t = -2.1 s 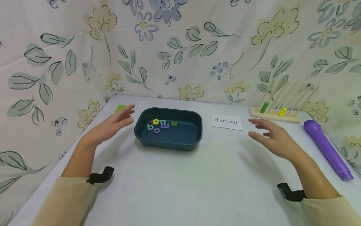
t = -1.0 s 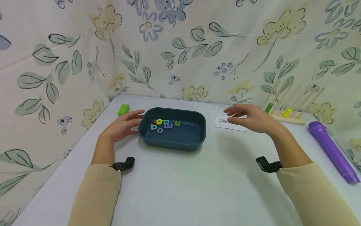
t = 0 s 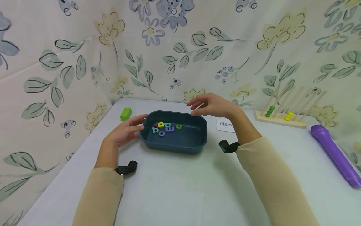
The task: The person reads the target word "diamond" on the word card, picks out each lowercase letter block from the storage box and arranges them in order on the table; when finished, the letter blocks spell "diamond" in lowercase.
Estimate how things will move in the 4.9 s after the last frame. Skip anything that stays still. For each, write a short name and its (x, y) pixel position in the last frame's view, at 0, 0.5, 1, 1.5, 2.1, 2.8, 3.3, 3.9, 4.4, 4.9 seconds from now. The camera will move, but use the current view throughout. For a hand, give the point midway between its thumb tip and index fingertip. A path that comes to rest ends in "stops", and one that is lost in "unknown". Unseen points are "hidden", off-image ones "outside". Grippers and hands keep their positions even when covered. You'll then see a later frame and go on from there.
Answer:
purple letter m block: (170, 129) (170, 129) (170, 129) (170, 129) (168, 130) (172, 136) stops
right hand: (190, 109) (174, 111) (166, 117) (163, 122) (167, 126) (167, 130) stops

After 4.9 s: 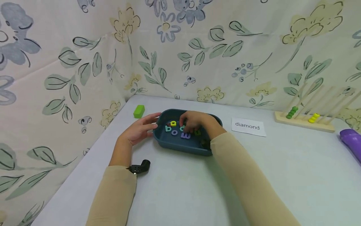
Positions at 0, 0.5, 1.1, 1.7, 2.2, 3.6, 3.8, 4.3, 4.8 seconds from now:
teal letter d block: (182, 129) (180, 127) (180, 121) (186, 115) (197, 105) (227, 116) (231, 120) (237, 131) (238, 137)
right hand: (182, 130) (179, 129) (179, 123) (185, 117) (195, 107) (226, 118) (231, 123) (236, 134) (238, 140)

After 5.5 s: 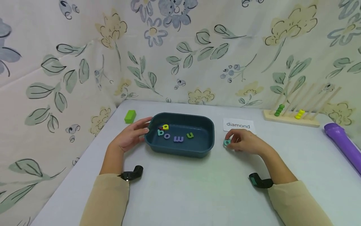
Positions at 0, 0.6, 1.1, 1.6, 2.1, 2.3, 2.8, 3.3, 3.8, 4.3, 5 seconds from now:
right hand: (228, 145) (227, 146) (227, 146) (228, 146) (230, 140) (229, 134) (222, 122) (211, 116) (197, 113) (182, 114) (171, 117)

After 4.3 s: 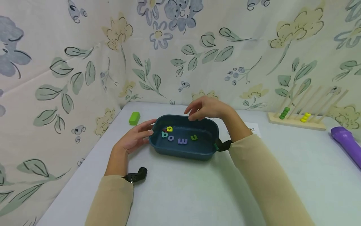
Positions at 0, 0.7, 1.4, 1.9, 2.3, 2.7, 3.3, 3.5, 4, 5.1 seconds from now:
right hand: (187, 116) (175, 119) (169, 124) (168, 129) (166, 131) stops

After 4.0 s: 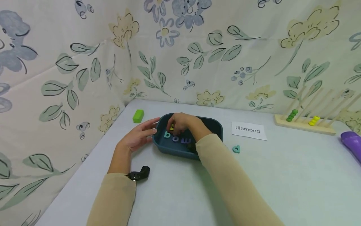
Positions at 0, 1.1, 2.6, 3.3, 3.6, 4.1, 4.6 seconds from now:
dark red letter i block: hidden (170, 130) (183, 123) (195, 126) (200, 126) (215, 131) (224, 135)
right hand: (170, 134) (169, 131) (184, 123) (197, 127) (202, 127) (215, 130) (226, 135)

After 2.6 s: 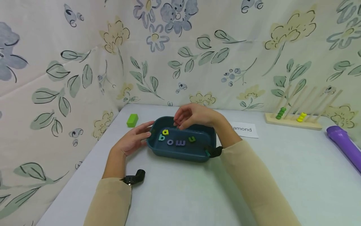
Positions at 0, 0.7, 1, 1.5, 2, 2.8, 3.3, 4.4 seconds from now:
dark red letter i block: (175, 124) (187, 127) (192, 127) (206, 132) (216, 135) (226, 137) (231, 136) (243, 135)
right hand: (177, 125) (189, 128) (194, 127) (207, 130) (217, 134) (226, 133) (230, 131) (241, 134)

